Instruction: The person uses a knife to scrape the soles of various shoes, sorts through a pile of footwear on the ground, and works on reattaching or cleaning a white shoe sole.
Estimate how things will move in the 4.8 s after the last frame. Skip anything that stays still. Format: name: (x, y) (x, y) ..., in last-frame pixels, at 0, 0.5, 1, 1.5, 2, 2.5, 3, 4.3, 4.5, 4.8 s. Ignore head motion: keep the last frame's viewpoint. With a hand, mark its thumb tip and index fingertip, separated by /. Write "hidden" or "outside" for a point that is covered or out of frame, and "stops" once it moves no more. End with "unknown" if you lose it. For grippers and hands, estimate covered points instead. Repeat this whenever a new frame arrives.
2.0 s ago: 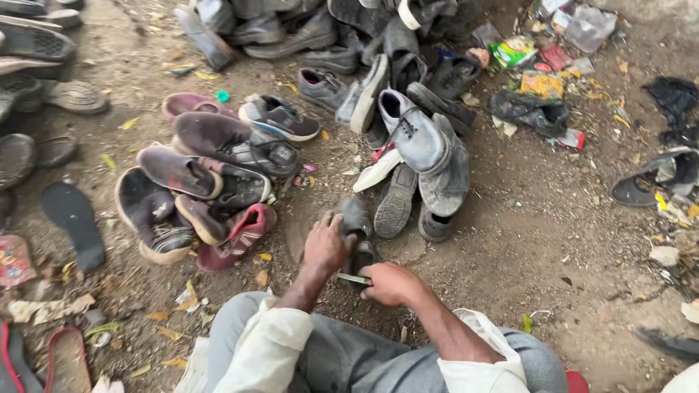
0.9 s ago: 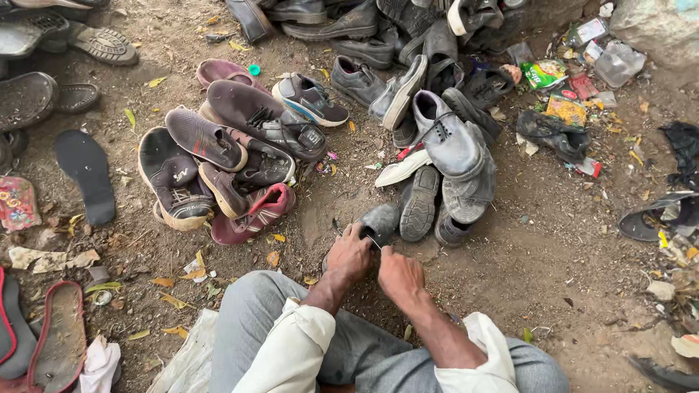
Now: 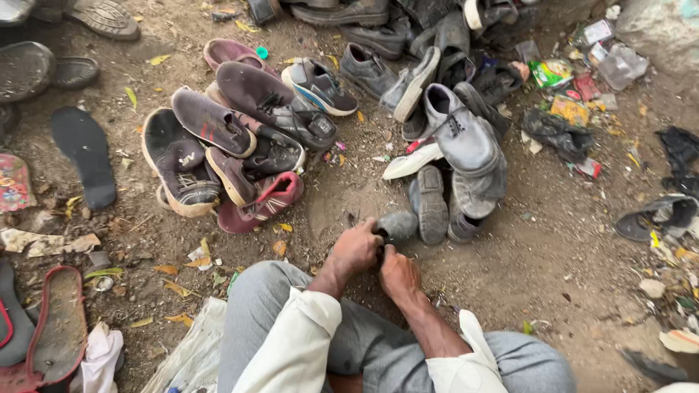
small knife: (382, 246) (384, 254) (377, 257) (371, 266) (365, 275) (359, 285) (354, 280) hidden hidden hidden
dusty dark grey shoe: (390, 230) (386, 232) (385, 230) (386, 224) (383, 215) (381, 220) (380, 213) (388, 200) stops
left hand: (377, 248)/(378, 244) (378, 244)/(379, 240) (383, 243)/(381, 240) (384, 239)/(379, 236) (380, 230)/(374, 226) (383, 227)/(375, 222) (380, 219)/(373, 218) (407, 240)/(402, 234) stops
right hand: (389, 253)/(390, 253) (382, 251)/(383, 257) (376, 264)/(372, 270) (372, 268)/(366, 271) (363, 279)/(363, 284) (361, 284)/(363, 284) (354, 294)/(350, 299) (390, 275)/(384, 283) (392, 266)/(384, 266) (383, 272)/(374, 272)

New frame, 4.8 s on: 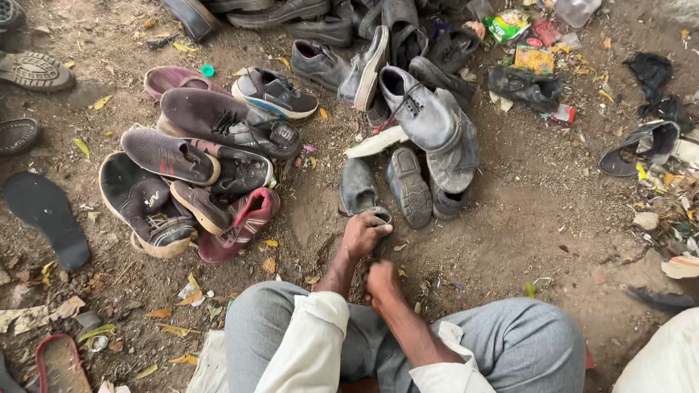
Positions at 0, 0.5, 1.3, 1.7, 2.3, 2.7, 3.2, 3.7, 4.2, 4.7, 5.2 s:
small knife: hidden hidden (374, 243) (367, 244) (362, 252) (359, 257) (356, 264) (366, 247) (363, 236) (361, 249) hidden
dusty dark grey shoe: (362, 196) (355, 198) (318, 234) (324, 238) (326, 240) (329, 233) (331, 233) (355, 214) (355, 208) (355, 213) (354, 204)
left hand: (388, 229)/(387, 225) (388, 214)/(388, 217) (374, 227)/(367, 224) (373, 216)/(368, 212) (370, 210)/(366, 207) (366, 206)/(363, 208) (356, 199)/(357, 205) (349, 236)/(340, 228) (358, 228)/(351, 226) (354, 226)/(349, 223) (352, 219)/(346, 219)
right hand: (373, 267)/(366, 269) (362, 277)/(355, 285) (374, 245)/(376, 253) (364, 249)/(366, 254) (357, 250)/(359, 254) (357, 266)/(355, 270) (351, 272)/(348, 280) (365, 244)/(363, 251) (361, 236)/(365, 249) (358, 242)/(359, 247) (354, 262)/(351, 262)

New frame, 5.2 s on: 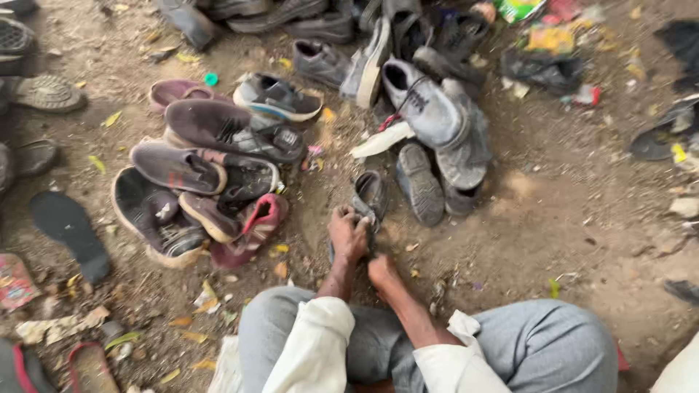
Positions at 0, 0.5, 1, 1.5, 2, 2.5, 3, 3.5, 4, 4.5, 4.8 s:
small knife: hidden hidden hidden hidden hidden (382, 251) (378, 270) (375, 257) (388, 234) stops
dusty dark grey shoe: (366, 204) (363, 195) (369, 194) (367, 191) (353, 192) (341, 198) (345, 199) (335, 197) (335, 219) (342, 224) (343, 227)
left hand: (365, 219)/(358, 220) (373, 212)/(366, 214) (373, 214)/(368, 216) (368, 207)/(362, 210) (350, 202)/(353, 208) (383, 233)/(383, 223) (391, 221)/(387, 225) (381, 209)/(379, 218) (383, 214)/(376, 202) (383, 195)/(373, 196) (383, 194)/(372, 198)
right hand: (369, 261)/(367, 262) (372, 249)/(370, 262) (372, 252)/(367, 257) (370, 266)/(363, 269) (371, 262)/(368, 268) (385, 254)/(391, 265) (382, 277)/(384, 289) (372, 266)/(378, 275) (387, 234)/(389, 242) (392, 246)/(394, 253) (392, 240)/(390, 246)

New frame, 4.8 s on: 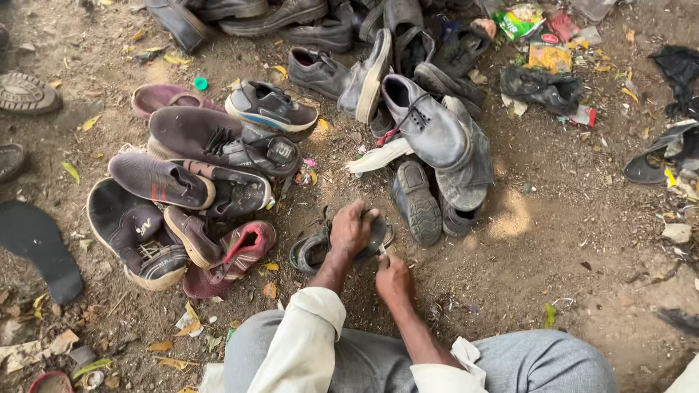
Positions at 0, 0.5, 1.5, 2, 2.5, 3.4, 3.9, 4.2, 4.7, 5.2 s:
small knife: (382, 252) (376, 260) (383, 248) (379, 242) (375, 249) (370, 265) (386, 281) (373, 272) (400, 268) (385, 272)
dusty dark grey shoe: (333, 243) (339, 244) (360, 242) (360, 237) (359, 235) (363, 239) (366, 242) (367, 240) (363, 227) (351, 227)
left hand: (376, 211)/(364, 214) (371, 203)/(362, 207) (376, 213)/(357, 195) (365, 204)/(360, 199) (363, 201)/(355, 200) (365, 202)/(356, 204) (363, 202)/(357, 204) (359, 201)/(354, 203) (346, 187)/(347, 192) (326, 185)/(324, 187)
right hand: (383, 257)/(380, 263) (371, 261)/(372, 266) (386, 253)/(388, 260) (383, 251)/(385, 268) (378, 254)/(380, 266) (375, 266)/(375, 281) (396, 290)/(399, 306) (378, 287)/(382, 299) (402, 277)/(406, 289) (399, 288)/(400, 295)

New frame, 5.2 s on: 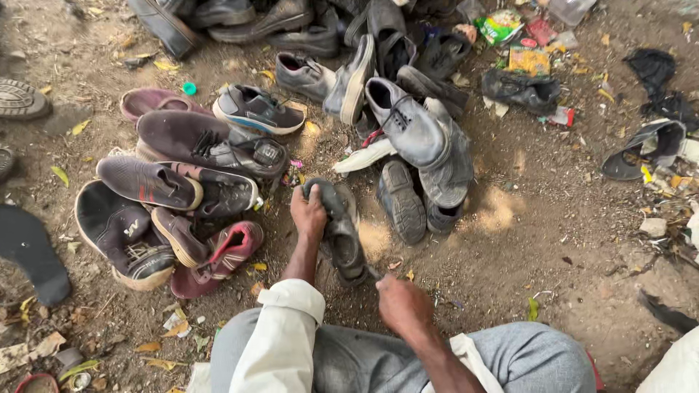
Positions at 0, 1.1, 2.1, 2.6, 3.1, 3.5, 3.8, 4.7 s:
small knife: (374, 272) (348, 286) (363, 249) (355, 250) (353, 257) (348, 251) (331, 246) (370, 228)
dusty dark grey shoe: (340, 229) (349, 226) (326, 210) (324, 209) (363, 176) (515, 149) hidden hidden
dark rubber shoe sole: hidden hidden (361, 263) (361, 263) (361, 263) (361, 263) (361, 263) outside
left hand: (315, 188)/(313, 190) (338, 181)/(334, 191) (355, 216)/(348, 204) (354, 226)/(335, 210) (361, 205)/(369, 178) (470, 204)/(496, 158) (356, 190)/(343, 166) (207, 306)/(183, 293)
right hand: (387, 288)/(388, 295) (366, 284)/(366, 288) (369, 256)/(371, 268) (360, 259)/(357, 249) (353, 253)/(354, 258) (354, 253)/(349, 258) (342, 258)/(341, 268) (372, 244)/(366, 250)

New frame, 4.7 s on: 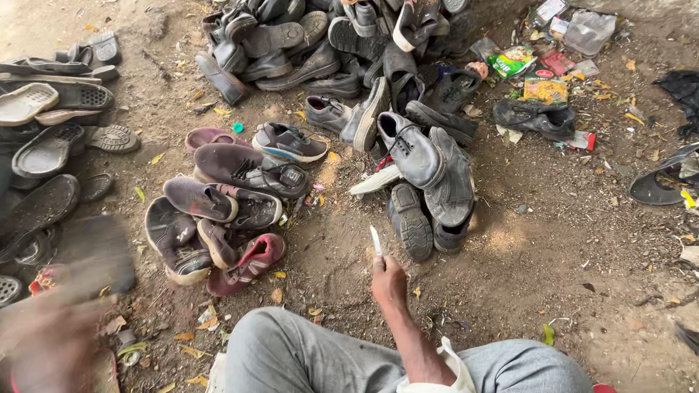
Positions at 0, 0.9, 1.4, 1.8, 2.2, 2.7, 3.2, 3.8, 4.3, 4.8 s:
small knife: (377, 242) (397, 235) (397, 237) (385, 241) (378, 256) (371, 255) (367, 248) (375, 262) stops
white shoe: (375, 180) (362, 189) (359, 235) (369, 236) (368, 240) (362, 231) (357, 233) (367, 236) stops
left hand: (230, 296)/(213, 283) (363, 229)/(361, 217) (349, 221)/(363, 214) (361, 247)/(358, 243) (364, 255)/(359, 255) (354, 250)/(355, 248) (360, 253)/(357, 256) (366, 254)/(365, 253) (366, 252)/(366, 252) (366, 246)/(365, 247)
right hand: (377, 256)/(374, 263) (391, 251)/(384, 255) (394, 252)/(385, 261) (385, 257)/(384, 263) (375, 262)/(379, 263) (376, 270)/(380, 275) (373, 261)/(376, 264) (378, 278)/(382, 275) (376, 283)/(383, 286) (376, 275)/(370, 279)

